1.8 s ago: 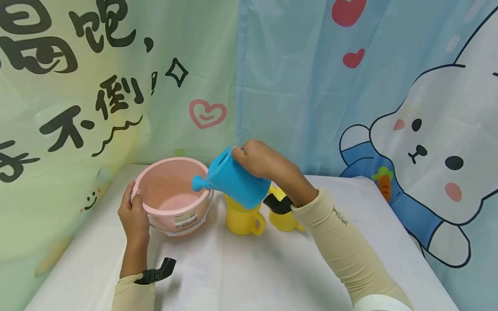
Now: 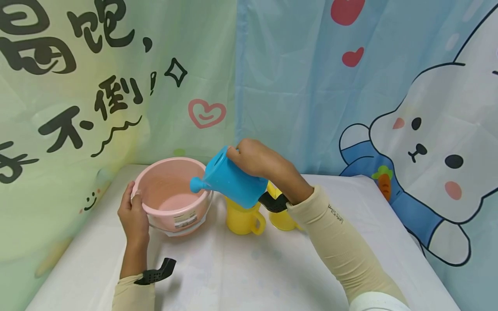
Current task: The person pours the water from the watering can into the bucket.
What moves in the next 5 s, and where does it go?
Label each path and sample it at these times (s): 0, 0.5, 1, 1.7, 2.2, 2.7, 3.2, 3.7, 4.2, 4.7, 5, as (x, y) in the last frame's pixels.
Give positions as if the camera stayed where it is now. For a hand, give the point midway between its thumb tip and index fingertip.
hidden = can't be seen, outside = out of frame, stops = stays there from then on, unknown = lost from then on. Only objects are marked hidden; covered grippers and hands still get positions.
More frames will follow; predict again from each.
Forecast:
blue watering can: (236, 179) (235, 179) (234, 180) (236, 180) (236, 181) (236, 181) (237, 181) (238, 183) (241, 185) (247, 183) (258, 179)
right hand: (244, 155) (244, 155) (244, 155) (245, 156) (246, 157) (247, 158) (250, 160) (254, 163) (257, 169) (269, 169) (288, 168)

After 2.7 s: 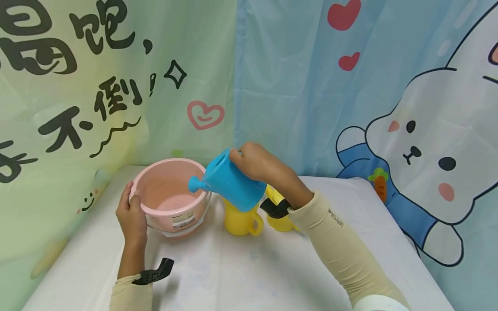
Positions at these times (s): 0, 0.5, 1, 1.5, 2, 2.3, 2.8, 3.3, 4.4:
blue watering can: (235, 181) (235, 181) (237, 184) (239, 185) (245, 184) (256, 179) (304, 169) (340, 182) (326, 208)
right hand: (246, 158) (249, 160) (252, 163) (255, 169) (267, 170) (286, 169) (337, 171) (366, 186) (349, 212)

